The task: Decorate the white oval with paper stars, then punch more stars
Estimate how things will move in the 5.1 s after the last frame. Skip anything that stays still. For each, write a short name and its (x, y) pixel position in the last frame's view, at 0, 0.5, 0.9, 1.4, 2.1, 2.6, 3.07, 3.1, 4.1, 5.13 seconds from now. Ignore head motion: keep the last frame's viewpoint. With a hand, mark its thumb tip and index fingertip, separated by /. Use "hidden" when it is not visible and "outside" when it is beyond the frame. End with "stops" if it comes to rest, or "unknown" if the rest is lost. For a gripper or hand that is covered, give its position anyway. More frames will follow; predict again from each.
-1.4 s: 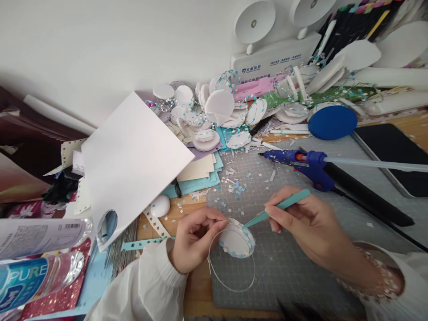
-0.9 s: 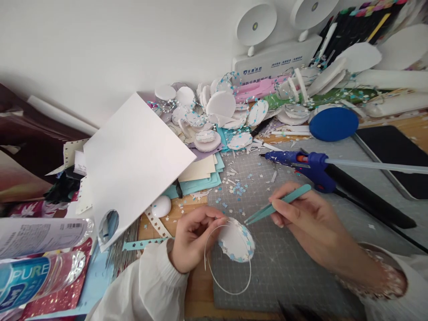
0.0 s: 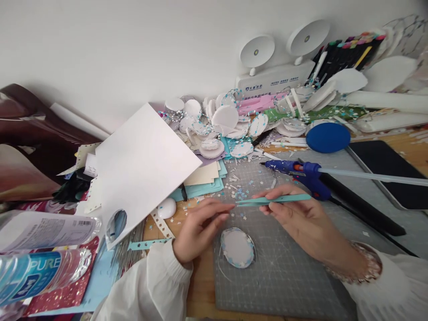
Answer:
teal tweezers: (273, 200) (265, 218) (266, 225) (285, 195) (281, 200) (272, 213) (285, 220) (286, 221) (279, 219) (206, 246)
left hand: (228, 216)/(237, 209) (231, 226)/(226, 228) (227, 233)/(219, 235) (205, 198)/(202, 205) (196, 196)/(202, 197) (209, 201)/(209, 201) (236, 223)/(237, 218) (236, 224)/(238, 219) (237, 225)/(240, 226) (215, 215)/(214, 238)
right hand: (270, 203)/(268, 201) (259, 224)/(258, 223) (263, 227)/(266, 222) (280, 197)/(279, 195) (270, 202)/(275, 202) (259, 212)/(260, 217) (274, 220)/(280, 223) (273, 222)/(279, 225) (270, 219)/(276, 222) (298, 225)/(299, 231)

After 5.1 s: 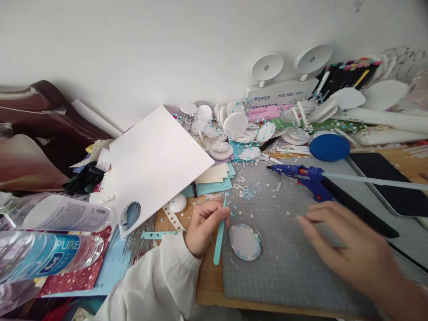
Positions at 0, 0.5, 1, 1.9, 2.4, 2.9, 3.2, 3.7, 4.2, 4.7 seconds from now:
teal tweezers: (220, 234) (221, 233) (224, 237) (227, 243) (227, 243) (232, 242) (234, 240) (231, 231) (286, 204) (295, 196)
blue hot glue gun: (305, 176) (303, 176) (298, 191) (296, 199) (296, 199) (293, 176) stops
left hand: (229, 206)/(226, 228) (232, 209)/(226, 230) (239, 215)/(229, 236) (244, 221)/(231, 242) (245, 222)/(231, 242) (245, 219)/(241, 241) (239, 214)/(244, 231) (228, 203)/(232, 221) (230, 199)/(235, 220) (244, 225)/(242, 228)
right hand: (304, 220)/(305, 224) (305, 188)/(312, 192) (283, 201)/(295, 212) (286, 206)/(297, 222) (286, 205)/(302, 224) (288, 187)/(299, 185) (303, 192)/(311, 179) (258, 223)/(246, 217) (264, 202)/(260, 202) (280, 200)/(285, 200)

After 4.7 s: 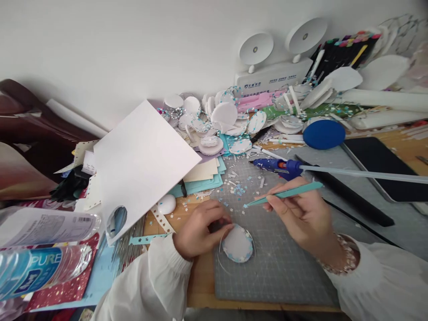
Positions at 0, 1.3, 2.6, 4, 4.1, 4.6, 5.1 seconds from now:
white oval with star-decorated wire loop: (238, 243) (239, 233) (238, 232) (239, 235) stops
teal tweezers: (284, 193) (280, 208) (276, 205) stops
right hand: (269, 198)/(274, 198) (267, 214)/(269, 216) (264, 210)/(265, 213) (263, 207)/(269, 210) stops

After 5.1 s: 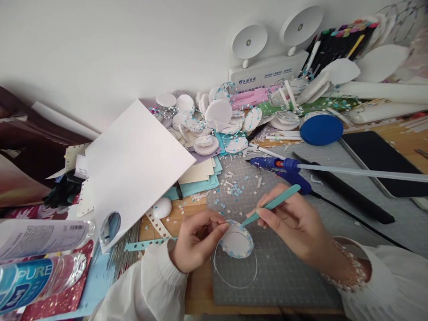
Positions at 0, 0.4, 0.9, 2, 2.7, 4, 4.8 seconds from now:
white oval with star-decorated wire loop: (236, 240) (237, 240) (237, 241) (238, 241) (238, 240) (237, 241) (234, 254)
teal tweezers: (271, 205) (273, 205) (277, 210) (273, 210) (271, 206) (283, 222) (258, 213)
right hand: (259, 209)/(264, 211) (260, 211)/(264, 212) (262, 216)/(264, 219) (259, 215)/(264, 218) (259, 210)/(265, 211) (262, 227)/(264, 226) (250, 213)/(261, 221)

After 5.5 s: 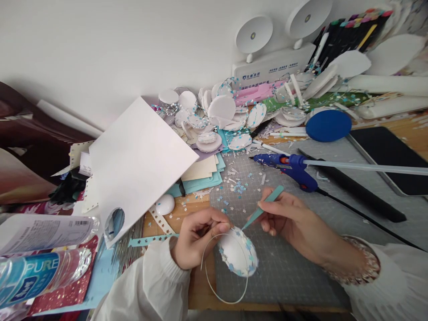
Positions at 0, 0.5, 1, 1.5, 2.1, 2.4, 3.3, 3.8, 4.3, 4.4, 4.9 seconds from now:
white oval with star-decorated wire loop: (238, 251) (238, 245) (240, 247) (238, 245) (240, 229) (242, 233) (243, 242) (239, 246) (240, 234) (241, 233) (237, 228)
teal tweezers: (263, 208) (268, 201) (267, 201) (266, 202) (295, 204) (308, 243) (261, 210) (267, 200) (279, 194) (278, 193) (270, 201)
left hand: (230, 224)/(229, 232) (235, 224)/(234, 224) (244, 240)/(243, 236) (243, 235)/(233, 234) (232, 216)/(237, 214) (232, 227)/(242, 223) (234, 229)/(244, 227) (234, 224)/(240, 228) (236, 223)/(246, 214) (234, 222)/(245, 212) (227, 222)/(230, 211)
right hand: (258, 201)/(267, 204) (262, 195)/(270, 200) (261, 195)/(270, 199) (262, 197)/(270, 200) (278, 207)/(282, 207) (279, 239)/(258, 232) (255, 207)/(263, 209) (264, 192)/(269, 197) (281, 191)/(279, 190) (281, 193)/(278, 191) (261, 210)/(261, 204)

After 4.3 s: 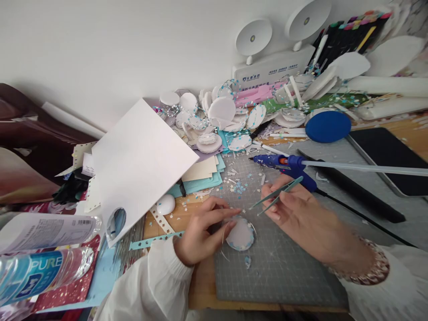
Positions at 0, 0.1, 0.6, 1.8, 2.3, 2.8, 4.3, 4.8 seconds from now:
white oval with star-decorated wire loop: (239, 234) (240, 232) (236, 227) (236, 227) (236, 227) (242, 246) stops
teal tweezers: (277, 193) (276, 193) (268, 201) (303, 193) (291, 187) (276, 197) (272, 205) (261, 217)
left hand: (235, 223)/(245, 214) (233, 221)/(244, 212) (225, 221)/(229, 211) (199, 204)/(201, 217) (226, 213)/(225, 213) (234, 225)/(236, 221) (209, 199)/(211, 214) (206, 199)/(209, 219)
right hand: (279, 191)/(277, 190) (278, 193)/(276, 191) (259, 210)/(260, 204) (287, 197)/(293, 194) (277, 187)/(282, 187) (261, 196)/(262, 201) (256, 206)/(258, 210) (249, 218)/(248, 223)

